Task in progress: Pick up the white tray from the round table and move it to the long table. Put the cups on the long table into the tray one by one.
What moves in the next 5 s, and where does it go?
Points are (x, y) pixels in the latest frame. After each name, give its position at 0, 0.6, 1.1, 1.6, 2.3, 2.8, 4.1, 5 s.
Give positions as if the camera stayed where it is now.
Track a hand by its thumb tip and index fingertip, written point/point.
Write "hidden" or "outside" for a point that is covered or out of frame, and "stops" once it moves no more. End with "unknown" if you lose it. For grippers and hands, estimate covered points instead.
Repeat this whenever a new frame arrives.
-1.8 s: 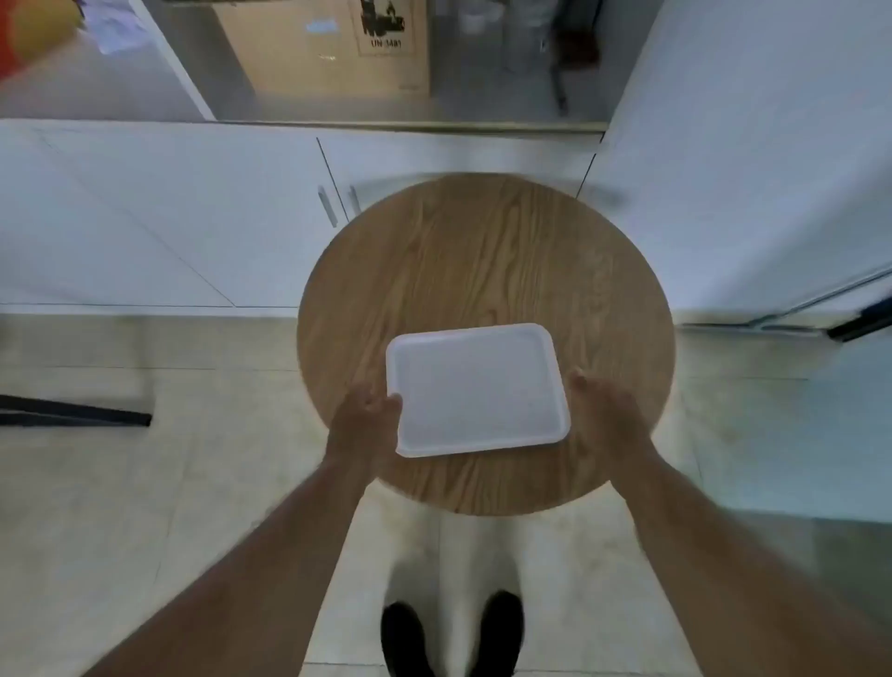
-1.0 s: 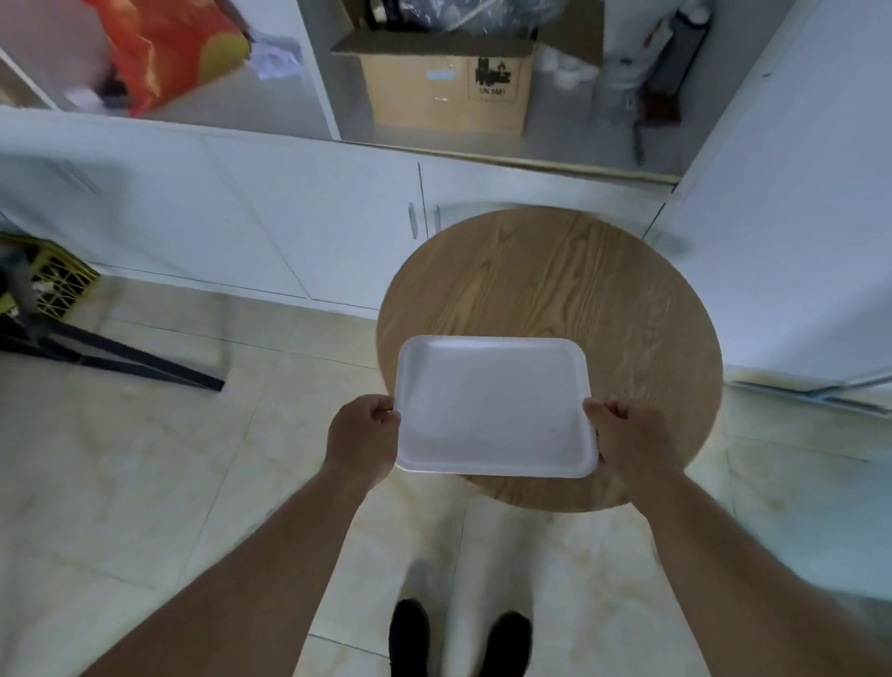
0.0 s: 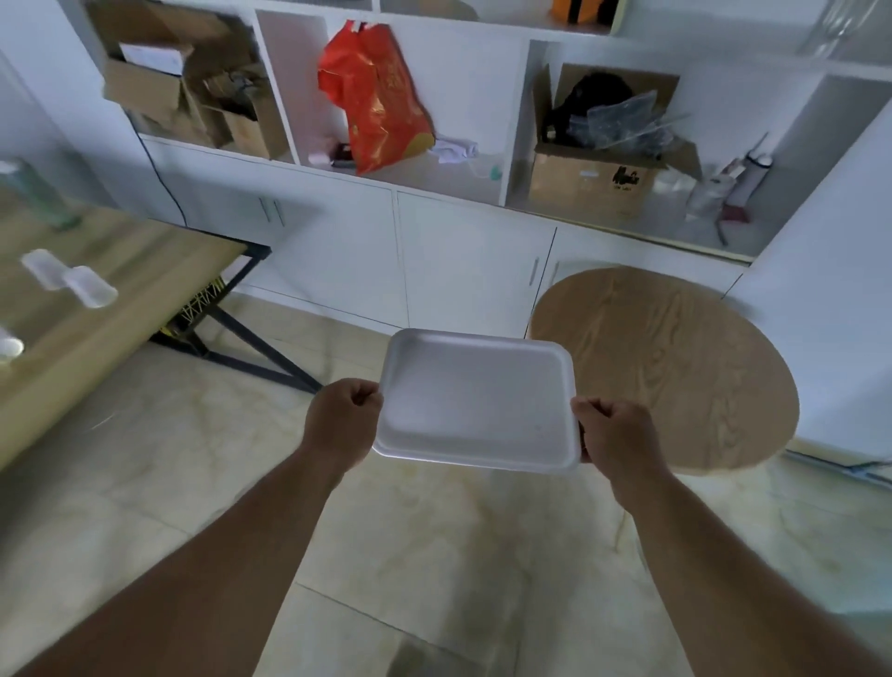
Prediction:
white rectangular tray: (477, 401) (352, 438) (119, 447) (50, 409) outside outside outside outside
clear plastic cup: (91, 288) (91, 288) (91, 288) (91, 288) (91, 288) (91, 288) (87, 291) outside
left hand: (373, 398)/(388, 401) (230, 455)/(247, 456) outside/(9, 464) outside outside outside outside outside
right hand: (576, 405)/(564, 423) (467, 414)/(460, 435) (248, 430)/(240, 449) (162, 387)/(151, 402) outside outside (76, 290)/(80, 269) outside

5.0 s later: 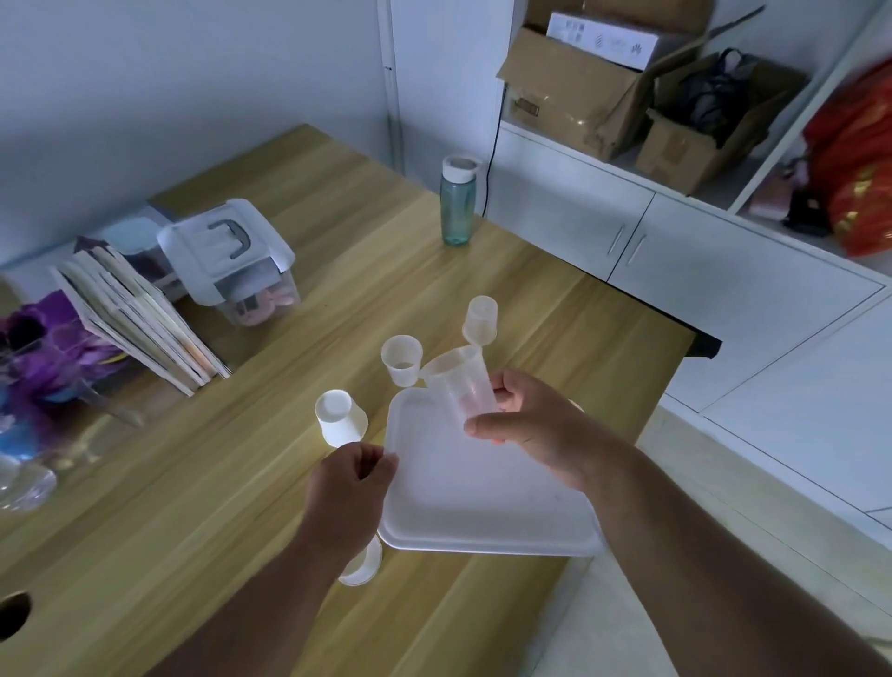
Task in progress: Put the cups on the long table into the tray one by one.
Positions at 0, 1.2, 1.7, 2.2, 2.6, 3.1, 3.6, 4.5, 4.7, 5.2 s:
white rectangular tray: (481, 482) (481, 452) (457, 421) (454, 423) (451, 445) (420, 516) (361, 549) (363, 477) stops
clear plastic cup: (461, 387) (420, 393) (397, 373) (395, 375) (386, 388) (345, 444) (283, 477) (295, 434) stops
clear plastic cup: (481, 320) (481, 320) (477, 320) (477, 307) (504, 297) (470, 424) (431, 473) (402, 432) stops
left hand: (389, 455)/(396, 464) (378, 440)/(388, 450) (364, 417)/(373, 422) (361, 418)/(367, 425) (345, 439)/(352, 449) (297, 511)/(306, 525) (235, 557)/(244, 569) (263, 491)/(264, 493) stops
right hand: (466, 430)/(466, 393) (480, 370)/(502, 323) (470, 323)/(479, 280) (478, 319)/(497, 289) (496, 313)/(499, 307) (448, 486)/(485, 423) (400, 540)/(443, 434) (395, 381)/(393, 326) (400, 376)/(397, 334) (380, 379)/(373, 327)

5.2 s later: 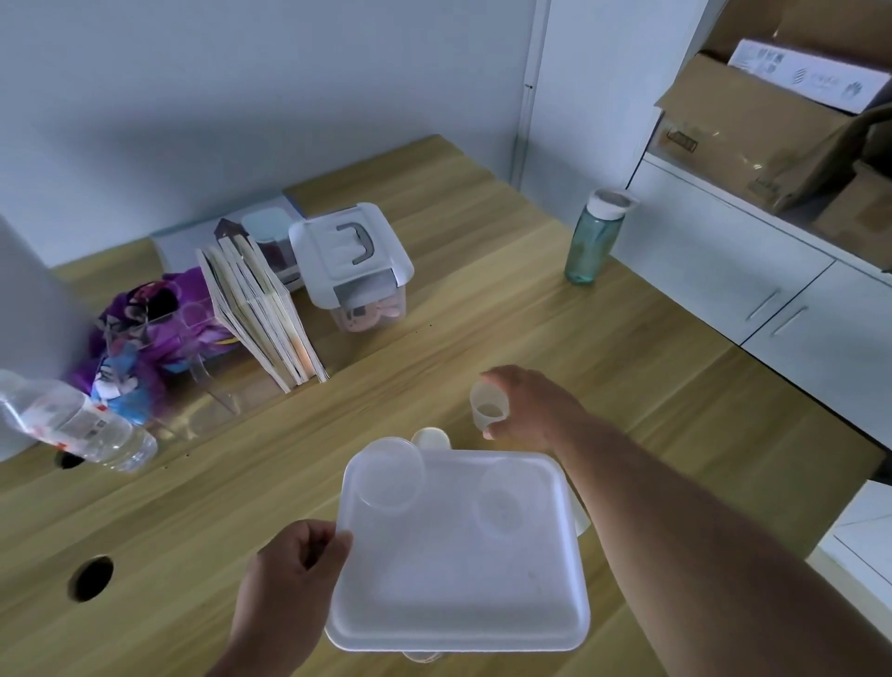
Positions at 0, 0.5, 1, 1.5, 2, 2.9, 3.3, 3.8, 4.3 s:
white rectangular tray: (457, 550) (473, 555) (470, 624) (405, 589) (398, 572) (405, 596) (390, 604) (299, 553) (299, 510)
clear plastic cup: (390, 477) (405, 474) (395, 523) (329, 504) (319, 497) (327, 504) (301, 513) (199, 489) (204, 458)
clear plastic cup: (502, 500) (525, 505) (495, 516) (464, 527) (450, 512) (470, 550) (455, 545) (357, 470) (345, 433)
clear plastic cup: (489, 405) (453, 380) (408, 484) (344, 465) (325, 470) (344, 459) (322, 466) (222, 450) (214, 435)
white paper cup: (578, 514) (578, 514) (578, 514) (578, 514) (541, 486) (477, 501) (460, 488) (362, 418) (347, 392)
left hand: (347, 536)/(349, 541) (355, 536)/(359, 549) (331, 578)/(336, 595) (276, 574)/(280, 587) (271, 568)/(276, 580) (266, 584)/(270, 599) (244, 598)/(249, 616) (155, 572)/(160, 587) (170, 530)/(177, 543)
right hand: (484, 428)/(484, 365) (441, 413)/(456, 320) (351, 597)/(367, 411) (596, 525)/(617, 441) (525, 511)/(558, 474) (450, 563)/(497, 456) (431, 573)/(490, 431) (484, 487)/(518, 412) (423, 464)/(422, 423)

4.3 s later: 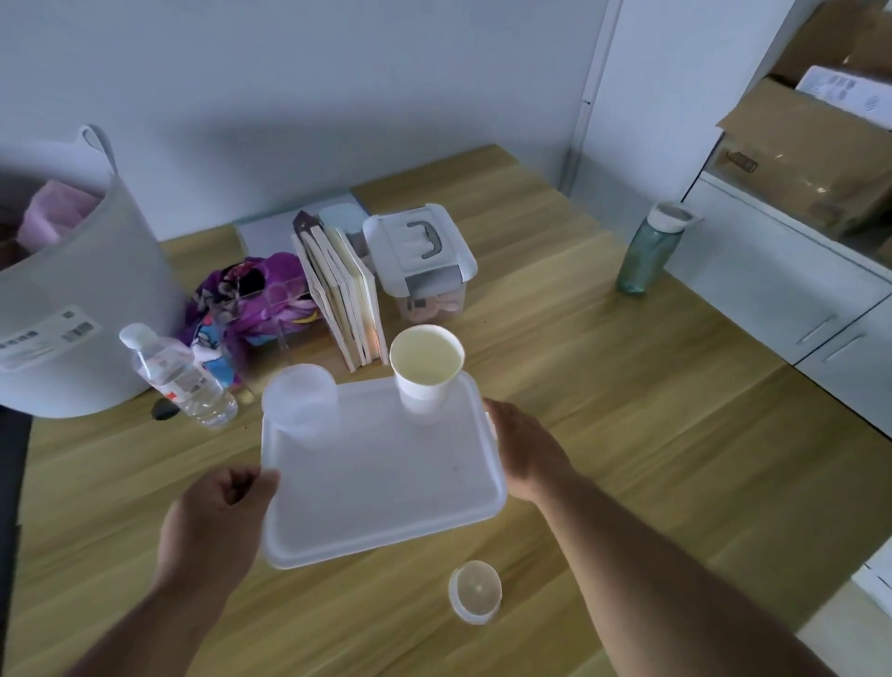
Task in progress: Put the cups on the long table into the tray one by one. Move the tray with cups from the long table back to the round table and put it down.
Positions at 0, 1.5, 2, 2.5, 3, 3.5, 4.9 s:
white rectangular tray: (381, 466) (438, 488) (413, 476) (400, 477) (403, 475) (405, 488) (469, 565)
clear plastic cup: (305, 412) (360, 429) (340, 417) (330, 419) (331, 415) (333, 422) (390, 458)
clear plastic cup: (424, 403) (483, 434) (459, 422) (442, 421) (445, 415) (449, 427) (538, 503)
clear plastic cup: (301, 398) (359, 413) (338, 402) (328, 405) (329, 401) (331, 407) (391, 440)
white paper cup: (426, 367) (495, 396) (466, 380) (450, 379) (451, 376) (462, 382) (559, 462)
white paper cup: (489, 423) (356, 521) (348, 488) (334, 488) (339, 486) (339, 498) (376, 550)
clear plastic cup: (475, 592) (475, 592) (475, 592) (466, 584) (618, 530) (494, 468) (543, 571)
left hand: (276, 469)/(283, 480) (314, 497)/(320, 503) (301, 481)/(307, 487) (290, 481)/(294, 487) (291, 480)/(298, 485) (290, 489)/(297, 500) (333, 531)/(338, 542)
right hand: (483, 442)/(481, 406) (345, 581)/(384, 487) (544, 581)/(579, 622) (448, 609)/(462, 542) (602, 541)/(637, 503) (472, 542)/(487, 458) (626, 566)/(609, 569)

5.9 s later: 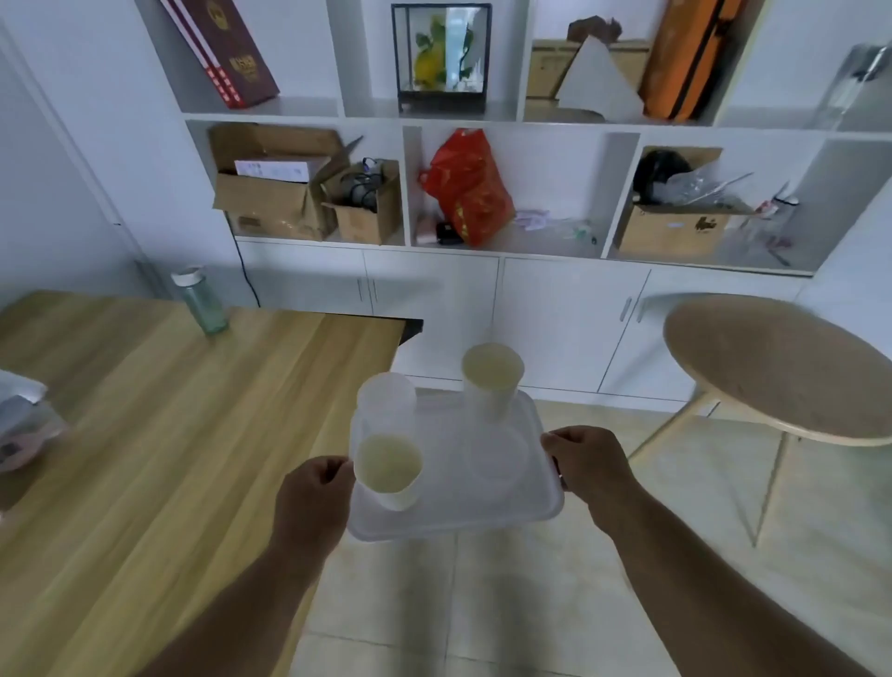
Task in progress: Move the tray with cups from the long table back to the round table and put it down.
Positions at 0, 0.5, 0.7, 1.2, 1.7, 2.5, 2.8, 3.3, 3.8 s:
white rectangular tray: (454, 463) (705, 477) (779, 480) (868, 429) (889, 368) (860, 360) (831, 369) (816, 374) (813, 376)
clear plastic cup: (387, 412) (637, 406) (713, 404) (814, 365) (839, 318) (817, 332) (790, 343) (776, 350) (774, 353)
clear plastic cup: (486, 409) (746, 425) (828, 435) outside outside (879, 340) (847, 351) (830, 358) (828, 361)
clear plastic cup: (386, 398) (637, 391) (714, 391) (815, 353) (839, 310) (815, 327) (788, 339) (774, 347) (772, 350)
white paper cup: (492, 375) (753, 391) (841, 402) outside outside (882, 326) (849, 338) (831, 346) (829, 350)
white paper cup: (389, 470) (634, 461) (708, 456) (805, 406) (835, 355) (829, 361) (803, 372) (790, 378) (788, 380)
clear plastic cup: (495, 458) (772, 483) (854, 490) outside outside outside (864, 372) (847, 378) (844, 381)
left hand: (354, 467)/(367, 475) (606, 453)/(622, 459) (676, 445)/(685, 450) (771, 394)/(782, 404) (809, 342)/(819, 351) (805, 355)/(810, 361) (782, 366)/(789, 372) (767, 371)/(774, 377) (762, 373)/(769, 377)
right hand: (545, 441)/(548, 461) (804, 475)/(797, 493) (890, 492)/(881, 509) outside outside outside (881, 372)/(877, 377) (865, 374)/(857, 378) (861, 377)/(860, 376)

